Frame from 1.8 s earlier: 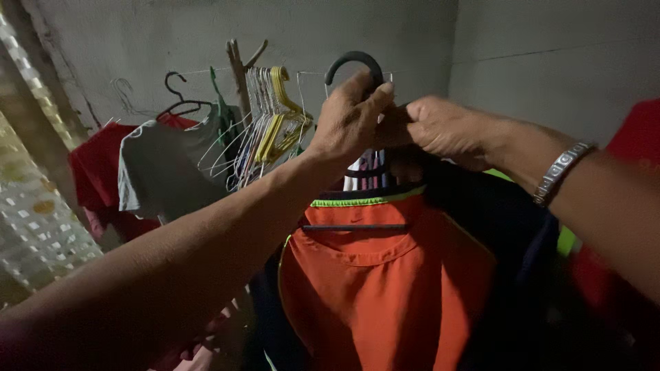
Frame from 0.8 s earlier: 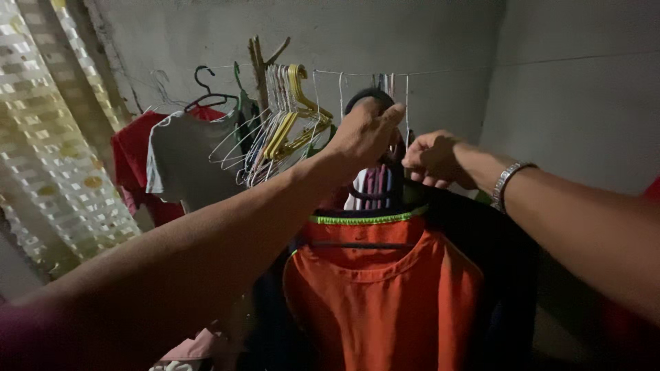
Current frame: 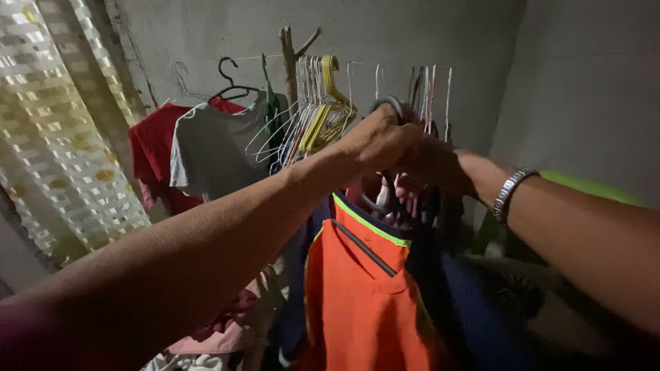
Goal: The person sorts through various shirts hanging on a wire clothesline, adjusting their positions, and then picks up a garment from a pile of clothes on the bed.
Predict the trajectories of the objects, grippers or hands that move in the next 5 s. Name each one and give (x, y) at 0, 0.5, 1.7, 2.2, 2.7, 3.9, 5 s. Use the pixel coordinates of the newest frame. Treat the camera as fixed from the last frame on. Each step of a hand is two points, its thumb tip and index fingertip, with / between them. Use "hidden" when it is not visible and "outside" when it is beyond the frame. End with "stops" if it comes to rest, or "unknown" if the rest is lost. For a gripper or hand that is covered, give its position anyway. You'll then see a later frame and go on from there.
orange and navy shirt on black hanger: (366, 289) (339, 279) (337, 270) (318, 228) (300, 208) (302, 179) (306, 178)
coral red shirt on wire hanger: hidden hidden (362, 229) (360, 206) (357, 199) (376, 201) (375, 203)
left hand: (413, 145)/(419, 147) (398, 166)/(403, 165) (339, 123)/(343, 127) (333, 118)/(338, 124) (333, 118)/(339, 111) (340, 66)/(347, 69) (337, 81)/(335, 63)
right hand: (390, 163)/(395, 176) (374, 159)/(380, 177) (364, 150)/(350, 154) (337, 129)/(335, 133) (328, 126)/(344, 133) (353, 131)/(353, 136) (345, 131)/(345, 138)

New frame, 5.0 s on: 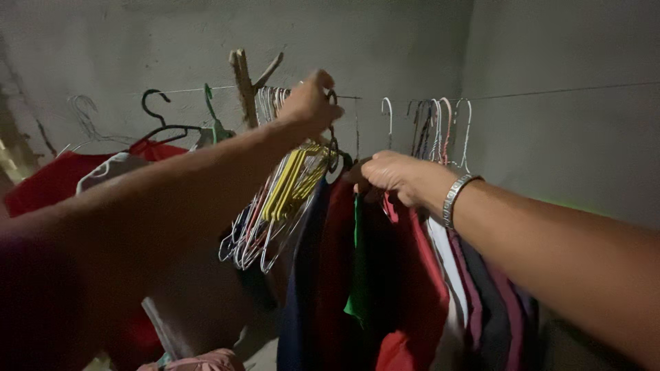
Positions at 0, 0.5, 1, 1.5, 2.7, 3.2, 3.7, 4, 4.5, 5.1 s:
orange and navy shirt on black hanger: (318, 263) (319, 266) (340, 273) stops
olive green shirt on white wire hanger: hidden hidden hidden hidden (497, 294) (506, 268) (553, 274) (585, 287) (599, 288) (599, 287)
coral red shirt on wire hanger: (412, 278) (389, 291) (415, 299) (450, 297) (392, 282) (385, 277) (412, 291) stops
bright green shirt on wire hanger: (361, 263) (361, 263) (358, 285) (324, 280) (367, 268) stops
left hand: (336, 113)/(329, 89) (344, 160)/(343, 117) (366, 214)/(355, 171) (330, 207)/(350, 172) (436, 156)/(419, 122) (444, 145)/(432, 126) (451, 133)/(443, 122) (459, 148)/(447, 123) (470, 156)/(449, 130) (475, 159)/(449, 130)
right hand: (353, 179)/(353, 189) (358, 172)/(379, 174) (368, 189)/(364, 178) (383, 199)/(376, 185) (454, 159)/(449, 152) (482, 170)/(471, 159) (540, 165)/(534, 152) (553, 155)/(543, 161) (579, 161)/(565, 155) (573, 167)/(565, 170)

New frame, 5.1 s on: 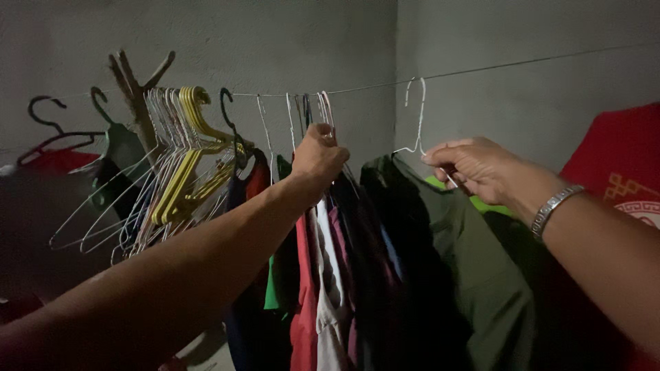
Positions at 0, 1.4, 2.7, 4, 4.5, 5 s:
olive green shirt on white wire hanger: (449, 268) (549, 276) (655, 288) outside outside outside
left hand: (343, 156)/(325, 129) (354, 160)/(329, 127) (573, 141)/(589, 79) (609, 154)/(622, 96) (600, 156)/(615, 102) (595, 156)/(608, 100)
right hand: (426, 159)/(425, 162) (538, 156)/(535, 156) (628, 144)/(625, 143) outside outside outside

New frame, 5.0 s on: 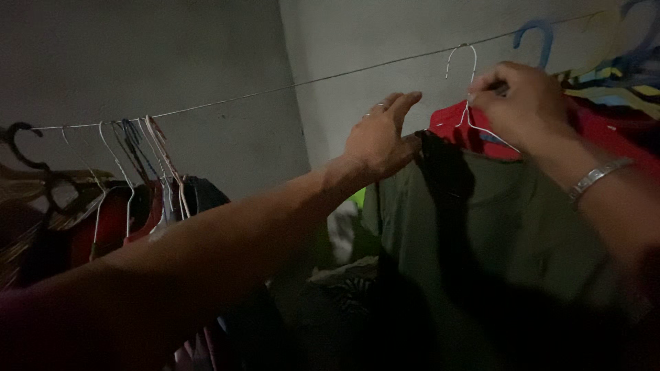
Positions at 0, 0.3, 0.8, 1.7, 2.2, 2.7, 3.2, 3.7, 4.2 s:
olive green shirt on white wire hanger: (490, 253) (158, 280) stops
blue printed T-shirt on pink hanger: (227, 278) (227, 278) (227, 278) (229, 297) (225, 293) (237, 288) (251, 283) (247, 284) (272, 280)
left hand: (414, 143)/(417, 94) (397, 145)/(398, 92) (272, 172)/(262, 120) (185, 195)/(171, 150) (202, 177)/(197, 138) (205, 161)/(203, 149) (217, 153)/(220, 147) (216, 154)/(217, 150) (244, 171)/(248, 157)
right hand: (474, 99)/(479, 94) (430, 122)/(430, 115) (293, 163)/(291, 160) (222, 191)/(217, 198) (225, 192)/(218, 197) (225, 191)/(226, 198) (230, 179)/(232, 189) (228, 175)/(230, 178) (243, 162)/(242, 158)

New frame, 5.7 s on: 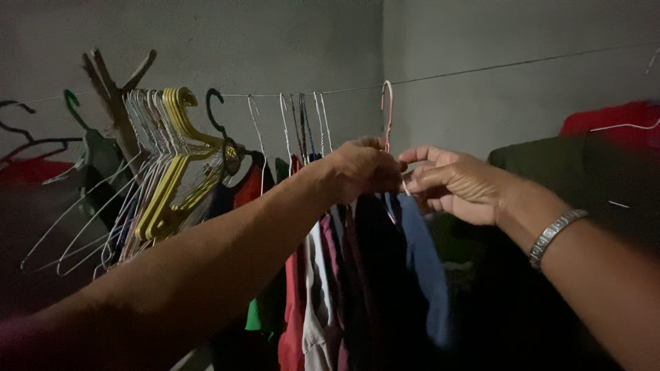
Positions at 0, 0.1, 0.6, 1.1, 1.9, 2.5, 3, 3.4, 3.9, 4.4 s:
blue printed T-shirt on pink hanger: (412, 268) (405, 269) (436, 262) (493, 272) outside outside outside outside outside outside
left hand: (398, 165)/(392, 154) (394, 165)/(391, 151) (389, 157)/(393, 144) (429, 160)/(435, 140) (566, 140)/(564, 132) (585, 139)/(579, 132) (583, 139)/(572, 136) (581, 140)/(569, 138) (577, 144)/(568, 136) (541, 142)/(529, 124)
right hand: (409, 183)/(401, 163) (407, 182)/(398, 165) (409, 173)/(409, 175) (477, 156)/(475, 163) (652, 144)/(652, 150) outside (652, 142)/(648, 146) (647, 140)/(639, 142) (644, 140)/(635, 142) (619, 122)/(617, 117)

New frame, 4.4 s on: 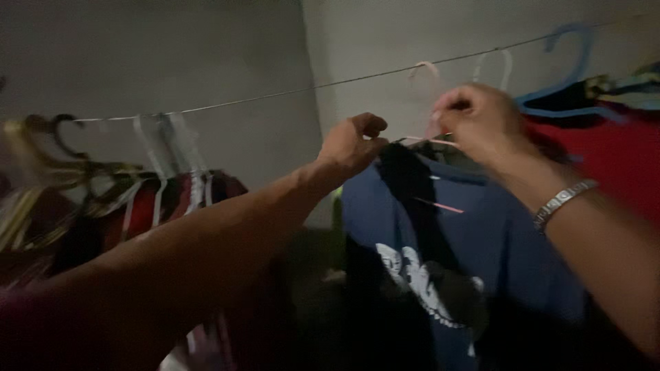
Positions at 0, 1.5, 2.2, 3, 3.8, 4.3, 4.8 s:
blue printed T-shirt on pink hanger: (454, 258) (488, 244) stops
maroon shirt on white wire hanger: (253, 283) (305, 283) (349, 267) (399, 261) (426, 256) (427, 254) (441, 241)
left hand: (386, 142)/(381, 125) (220, 188)/(222, 164) (238, 180)/(249, 167) (252, 187)/(279, 162) (302, 176)/(319, 160) (318, 168)/(328, 162) (330, 165)/(337, 160)
right hand: (437, 121)/(438, 116) (253, 185)/(257, 179) (319, 165)/(321, 163) (384, 154)/(385, 151) (401, 162)/(401, 159) (372, 167)/(376, 157) (357, 208)/(363, 212)

